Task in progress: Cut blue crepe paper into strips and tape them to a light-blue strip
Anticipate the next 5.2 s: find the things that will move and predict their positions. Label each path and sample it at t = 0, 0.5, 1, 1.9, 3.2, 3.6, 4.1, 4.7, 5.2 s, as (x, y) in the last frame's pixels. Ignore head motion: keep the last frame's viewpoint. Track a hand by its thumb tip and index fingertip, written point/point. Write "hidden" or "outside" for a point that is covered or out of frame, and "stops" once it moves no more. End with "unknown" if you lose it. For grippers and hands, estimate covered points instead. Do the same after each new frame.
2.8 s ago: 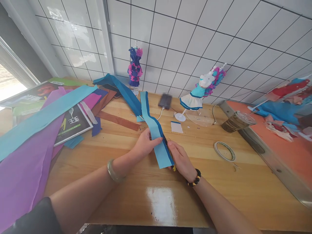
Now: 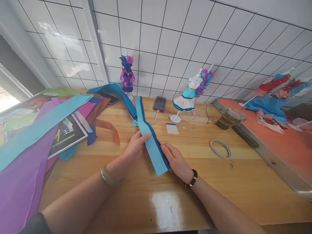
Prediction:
left hand: (153, 134)/(152, 134) (153, 136)/(149, 132) (152, 135)/(149, 133) (152, 135)/(148, 131) (155, 137)/(152, 133) (158, 139)/(154, 134) stops

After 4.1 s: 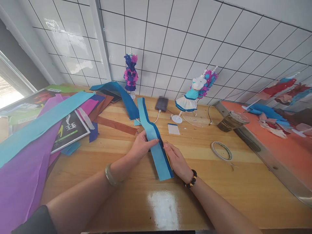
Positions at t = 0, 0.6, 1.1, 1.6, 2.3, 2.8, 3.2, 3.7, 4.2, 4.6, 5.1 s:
light-blue paper strip with dark blue edge: (153, 137) (153, 137) (153, 137) (153, 137) (152, 138) (151, 139) (151, 139) (155, 142) stops

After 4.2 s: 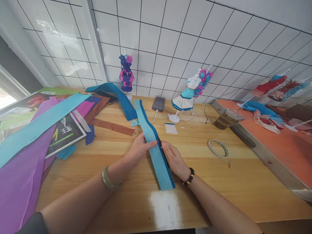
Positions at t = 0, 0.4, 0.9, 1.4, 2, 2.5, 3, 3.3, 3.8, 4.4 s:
light-blue paper strip with dark blue edge: (153, 143) (153, 143) (153, 143) (153, 143) (147, 146) (149, 146) (150, 147) (150, 146) (154, 150) (155, 150)
left hand: (160, 142)/(158, 137) (160, 142)/(158, 138) (160, 142)/(158, 137) (158, 140)/(158, 138) (141, 123)/(148, 127) (152, 136)/(153, 130) (153, 138)/(153, 129) (152, 137)/(152, 129) (157, 140)/(155, 137) (158, 141)/(155, 136)
right hand: (163, 143)/(160, 152) (163, 143)/(159, 151) (163, 144)/(160, 151) (162, 144)/(163, 153) (160, 148)/(161, 158) (161, 147)/(161, 155) (162, 145)/(161, 156) (162, 146)/(162, 156) (162, 145)/(160, 154) (162, 144)/(159, 151)

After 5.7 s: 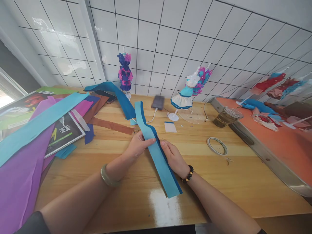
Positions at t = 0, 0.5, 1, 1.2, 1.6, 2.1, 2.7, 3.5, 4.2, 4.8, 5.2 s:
light-blue paper strip with dark blue edge: (155, 150) (155, 148) (154, 148) (152, 149) (153, 151) (155, 154) (156, 154) (157, 155) (155, 157) (159, 161) (160, 161)

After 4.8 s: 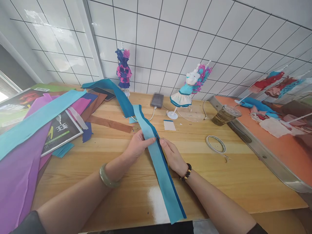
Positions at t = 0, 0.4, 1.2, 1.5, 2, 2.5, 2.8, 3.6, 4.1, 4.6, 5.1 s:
light-blue paper strip with dark blue edge: (158, 159) (159, 159) (160, 160) (159, 159) (159, 161) (159, 162) (159, 164) (160, 164) (160, 164) (160, 166) (160, 167)

